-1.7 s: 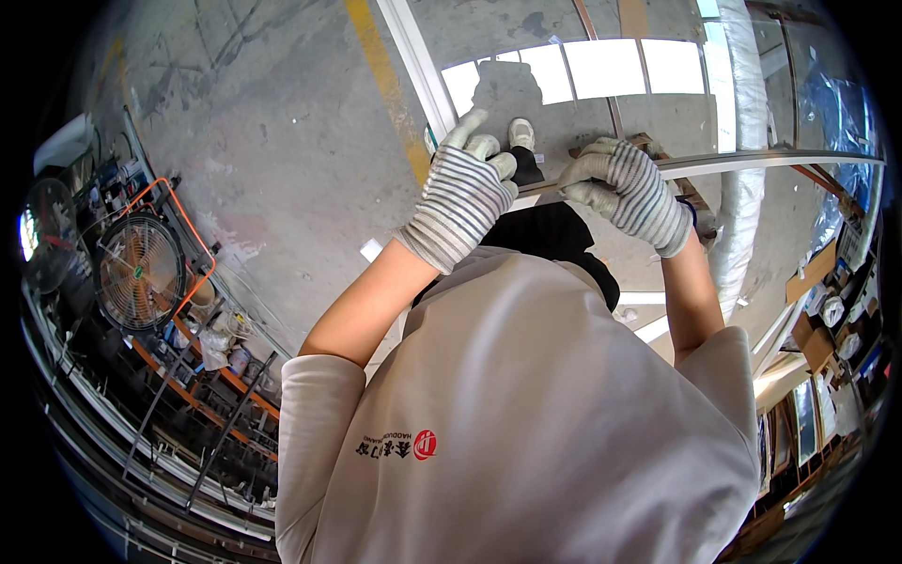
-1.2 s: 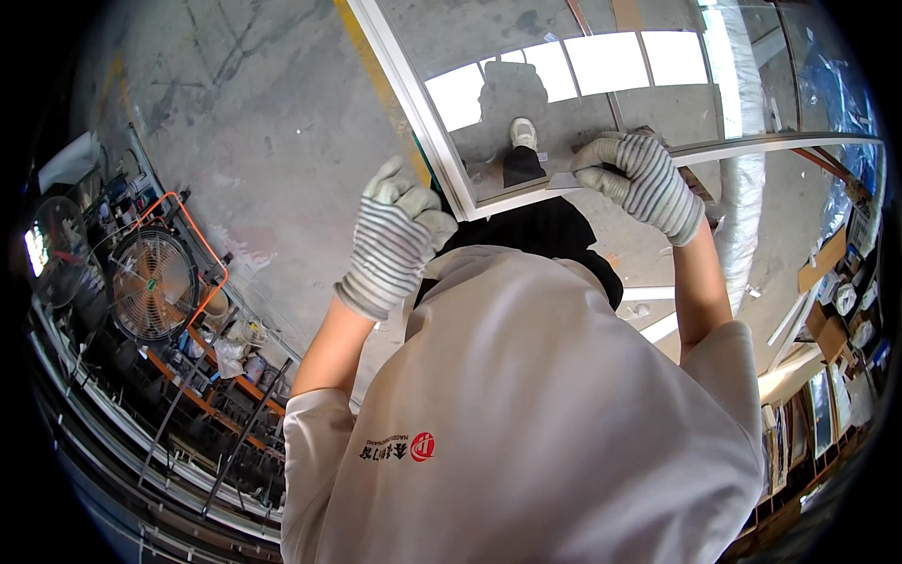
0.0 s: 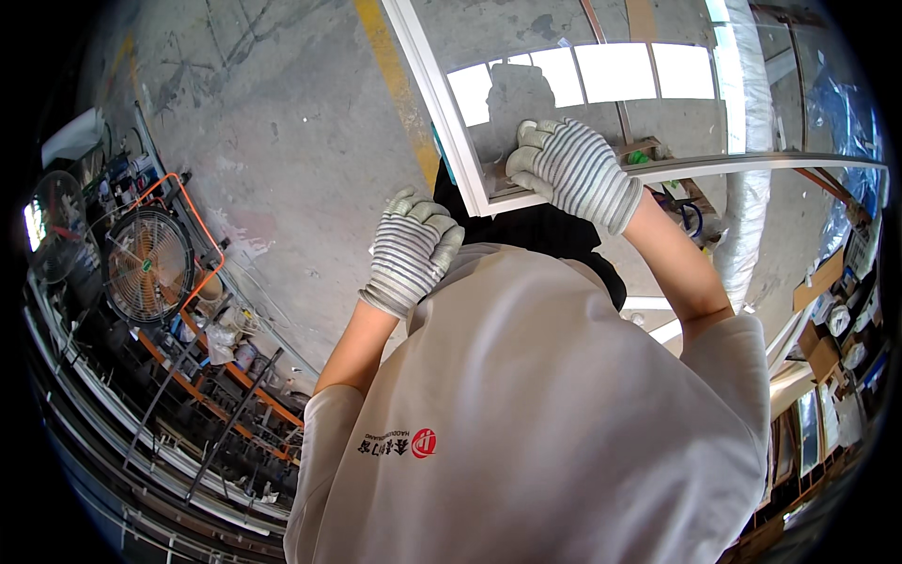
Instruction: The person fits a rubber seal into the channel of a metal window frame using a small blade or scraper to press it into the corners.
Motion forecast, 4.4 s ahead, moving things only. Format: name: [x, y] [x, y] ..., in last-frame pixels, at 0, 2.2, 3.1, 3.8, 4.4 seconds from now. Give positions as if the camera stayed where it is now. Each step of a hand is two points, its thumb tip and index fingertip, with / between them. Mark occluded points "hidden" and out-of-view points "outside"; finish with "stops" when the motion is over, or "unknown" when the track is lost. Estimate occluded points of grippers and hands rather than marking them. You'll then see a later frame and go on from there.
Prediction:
small metal scraper blade with green cord: [499, 172] outside outside outside outside
left hand: [454, 236]/[452, 229] outside outside outside outside
right hand: [517, 176]/[519, 165] outside outside outside outside

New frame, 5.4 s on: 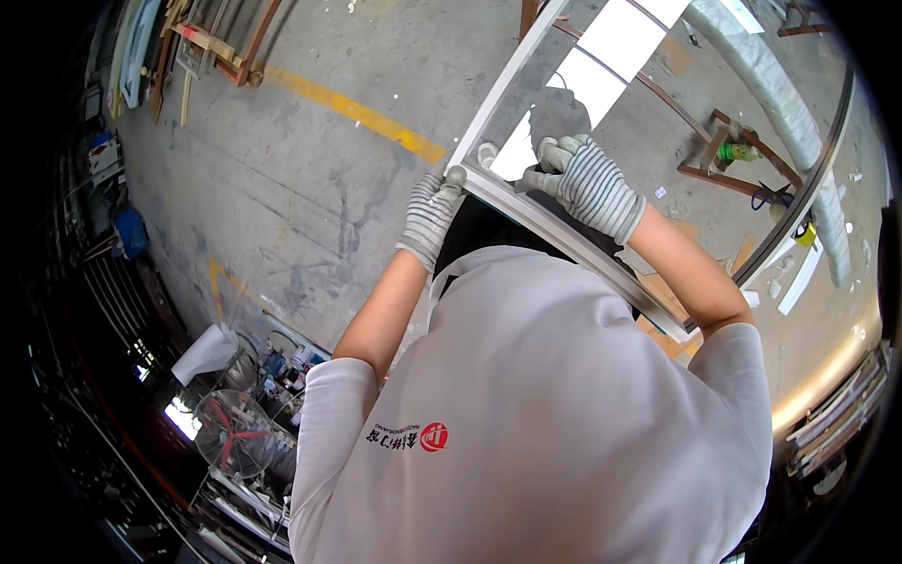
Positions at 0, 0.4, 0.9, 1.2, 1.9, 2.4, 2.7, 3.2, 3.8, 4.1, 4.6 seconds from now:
small metal scraper blade with green cord: [523, 185] [528, 187] [553, 191] [550, 205] [563, 189] [544, 208] [538, 205] [574, 179] [550, 190] [552, 188] [592, 183]
left hand: [461, 166]/[463, 157] [454, 173]/[431, 147] [517, 199]/[517, 186] [524, 220]/[520, 196] [517, 194]/[516, 186] [526, 222]/[518, 196] [526, 214]/[520, 194] [488, 185]/[490, 181] [414, 188]/[397, 143] [474, 201]/[492, 174] [531, 242]/[559, 229]
right hand: [555, 181]/[526, 178] [561, 194]/[545, 190] [576, 194]/[566, 186] [569, 210]/[567, 202] [581, 195]/[578, 187] [563, 213]/[562, 211] [558, 210]/[556, 204] [597, 185]/[595, 181] [574, 192]/[575, 190] [576, 189]/[576, 188] [603, 195]/[602, 196]

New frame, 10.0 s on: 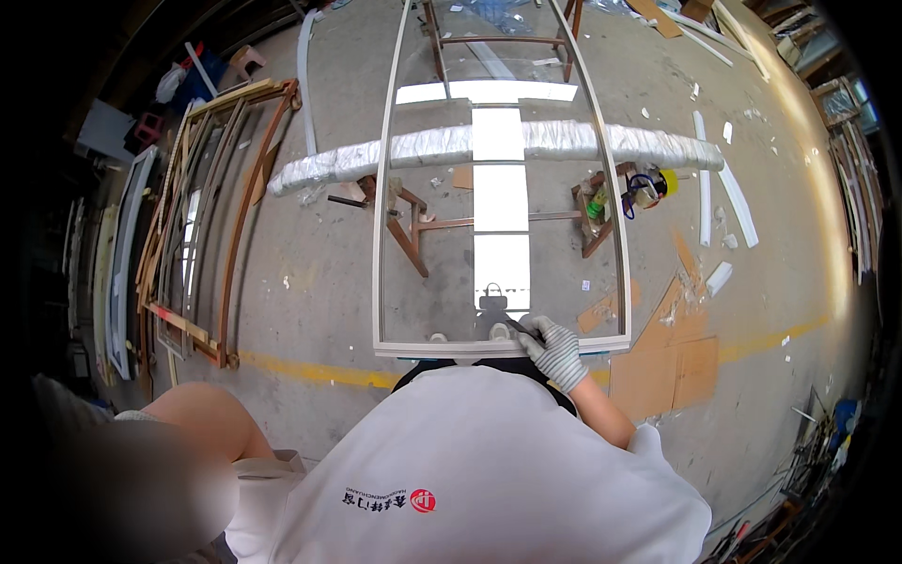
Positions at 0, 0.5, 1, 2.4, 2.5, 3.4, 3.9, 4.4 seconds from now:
small metal scraper blade with green cord: [516, 327] [512, 316] [490, 311] [487, 320] [487, 321] [424, 347] [432, 376] [396, 347]
right hand: [518, 338]/[527, 332] [513, 322]/[519, 322] [490, 323]/[493, 329] [475, 321]/[479, 331] [476, 321]/[480, 330] [414, 344]/[406, 343] [422, 372]/[416, 368] [385, 347]/[380, 345]

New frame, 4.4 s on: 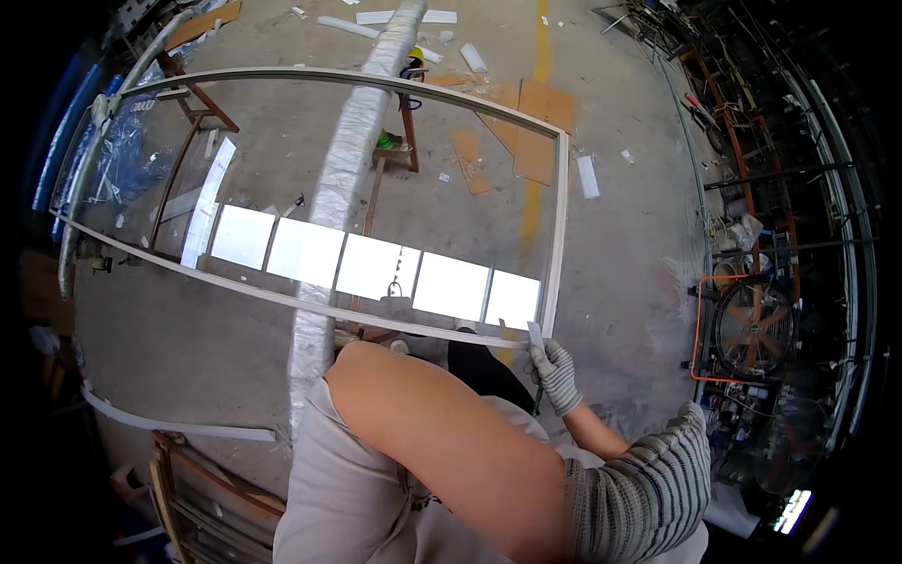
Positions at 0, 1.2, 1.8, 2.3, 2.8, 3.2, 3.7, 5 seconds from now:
small metal scraper blade with green cord: [536, 336] [375, 423] [270, 364] [439, 188] [543, 177] [562, 154] stops
left hand: [608, 489]/[613, 451] [310, 483]/[302, 460] [177, 389]/[183, 374] [182, 229]/[190, 204] [255, 152]/[270, 123] [248, 145]/[266, 124] stops
right hand: [536, 346]/[529, 353] [370, 437]/[372, 437] [267, 378]/[269, 381] [424, 204]/[429, 205] [529, 181]/[543, 183] [556, 153]/[562, 166] stops

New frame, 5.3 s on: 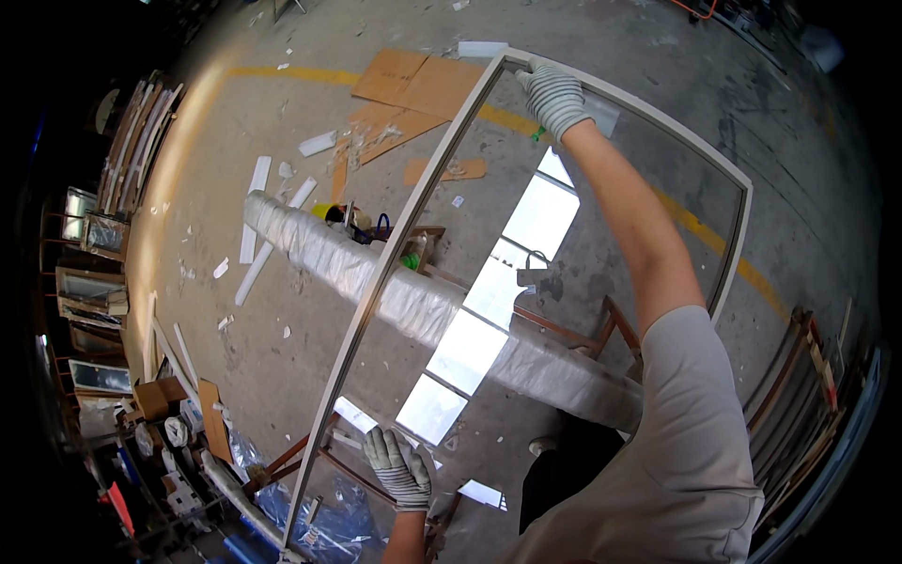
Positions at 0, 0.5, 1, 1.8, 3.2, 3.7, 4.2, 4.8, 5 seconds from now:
small metal scraper blade with green cord: [519, 68] [517, 68] [517, 67] [515, 69] [510, 76] [502, 77] [512, 73] stops
right hand: [517, 77]/[526, 72] [516, 78]/[526, 73] [521, 81]/[529, 73] [516, 77]/[524, 73] [504, 78]/[504, 82] [495, 85]/[494, 91] [504, 77]/[509, 76] stops

